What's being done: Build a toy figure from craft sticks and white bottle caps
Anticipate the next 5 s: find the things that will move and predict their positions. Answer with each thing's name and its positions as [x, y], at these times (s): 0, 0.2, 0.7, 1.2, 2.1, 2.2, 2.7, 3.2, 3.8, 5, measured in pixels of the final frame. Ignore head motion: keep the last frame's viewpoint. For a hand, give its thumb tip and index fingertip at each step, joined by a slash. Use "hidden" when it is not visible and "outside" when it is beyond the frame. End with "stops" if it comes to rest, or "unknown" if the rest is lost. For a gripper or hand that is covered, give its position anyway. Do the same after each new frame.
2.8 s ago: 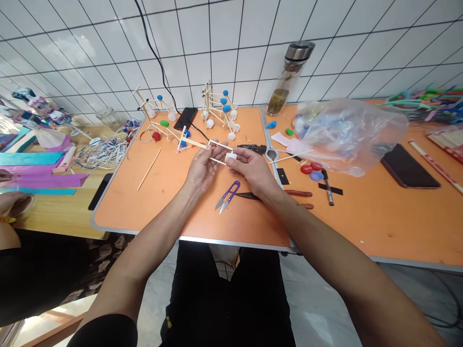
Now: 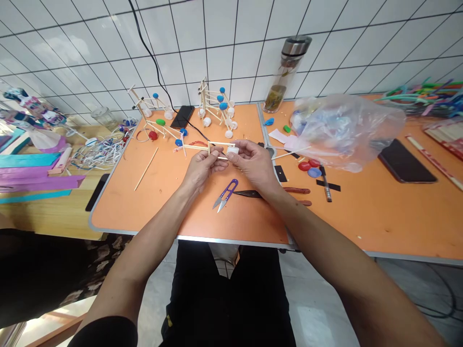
wooden stick frame: [208, 148] [207, 149] [205, 151] [209, 153] [210, 158] [210, 158] [207, 164] [212, 163] stops
white bottle cap: [233, 150] [233, 150] [232, 152] [229, 156] [227, 158] [226, 159] [227, 159] [236, 151] [231, 155] [229, 155]
left hand: [221, 149]/[222, 150] [220, 148]/[222, 151] [213, 154]/[220, 155] [216, 155]/[223, 159] [209, 145]/[207, 148] [216, 147]/[217, 144] [216, 154]/[219, 157] [221, 154]/[224, 157] [222, 156]/[227, 154] [223, 154]/[229, 153]
right hand: [223, 154]/[230, 146] [225, 153]/[230, 145] [224, 157]/[227, 148] [222, 161]/[225, 152] [220, 165]/[221, 155] [220, 167]/[220, 155] [222, 165]/[221, 153] [227, 156]/[232, 145] [225, 159]/[229, 150] [224, 160]/[226, 150]

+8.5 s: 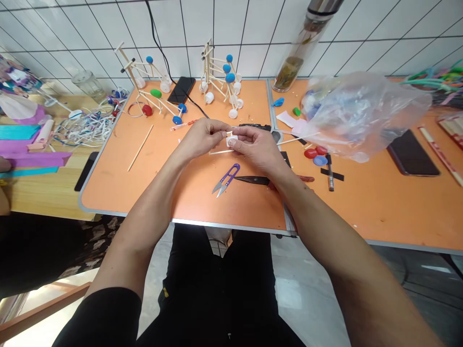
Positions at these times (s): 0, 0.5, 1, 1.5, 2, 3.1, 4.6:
wooden stick frame: [216, 148] [216, 149] [220, 142] [223, 150] [224, 149] [223, 142] [226, 138]
white bottle cap: [231, 141] [232, 141] [231, 142] [232, 143] [232, 141] [229, 133] [234, 129]
left hand: [225, 137]/[233, 139] [224, 138]/[232, 139] [225, 145]/[229, 136] [225, 159]/[228, 138] [223, 152]/[228, 138] [220, 147]/[224, 134] [224, 139]/[228, 123]
right hand: [224, 143]/[229, 135] [224, 144]/[229, 135] [224, 144]/[228, 136] [224, 144]/[229, 136] [224, 142]/[230, 136] [241, 119]/[237, 129] [228, 137]/[233, 140]

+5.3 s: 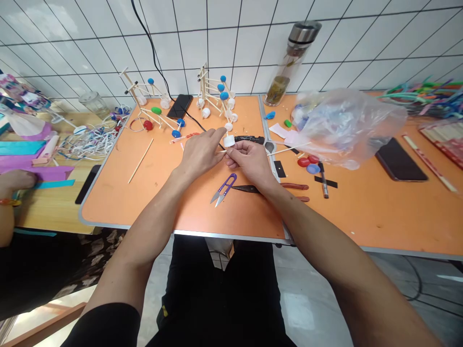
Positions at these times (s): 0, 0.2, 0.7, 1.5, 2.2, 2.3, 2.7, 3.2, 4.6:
right hand: [224, 149]/[229, 152] [221, 149]/[229, 153] [230, 140]/[237, 144] [235, 141]/[237, 144] [223, 148]/[229, 151] [224, 149]/[229, 150] [224, 151]/[229, 149] [234, 144]/[235, 140] [225, 146]/[231, 148]

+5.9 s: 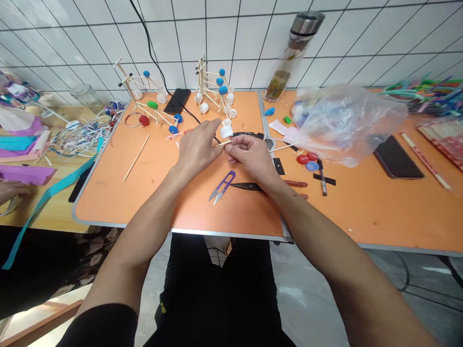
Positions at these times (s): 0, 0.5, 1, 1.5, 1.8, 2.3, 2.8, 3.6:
wooden stick frame: [221, 144] [221, 141] [221, 140] [221, 139] [222, 139] [218, 139] [216, 137] [209, 131]
white bottle cap: [226, 132] [227, 130] [228, 131] [229, 130] [229, 130] [226, 126] [223, 124] [215, 120]
left hand: [227, 143]/[224, 126] [226, 141]/[226, 122] [226, 140]/[225, 124] [225, 139]/[226, 121] [225, 139]/[226, 119] [224, 137]/[223, 116] [226, 137]/[218, 117] [217, 132]/[213, 113]
right hand: [221, 147]/[229, 147] [221, 147]/[231, 145] [222, 146]/[231, 145] [227, 145]/[231, 144] [229, 146]/[232, 144] [236, 134]/[240, 135] [277, 108]/[283, 106] [254, 149]/[258, 140]

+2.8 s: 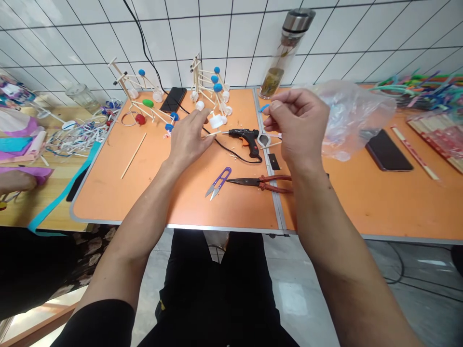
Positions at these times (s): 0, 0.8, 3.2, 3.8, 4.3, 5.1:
wooden stick frame: [211, 134] [204, 128] [191, 121] [194, 124] [197, 125] [198, 125]
white bottle cap: [217, 121] [210, 117] [196, 110] [199, 109] [201, 111] [203, 111]
black hot glue gun: [247, 138] [245, 136] [255, 106] [240, 120] [238, 123] [237, 124]
left hand: [221, 134]/[213, 114] [212, 129]/[207, 110] [198, 127]/[197, 112] [199, 125]/[195, 103] [201, 125]/[198, 103] [204, 126]/[200, 104]
right hand: [269, 103]/[274, 101] [249, 146]/[253, 136] [258, 100]/[250, 121] [235, 129]/[237, 129] [232, 135]/[235, 136] [231, 134]/[235, 138]

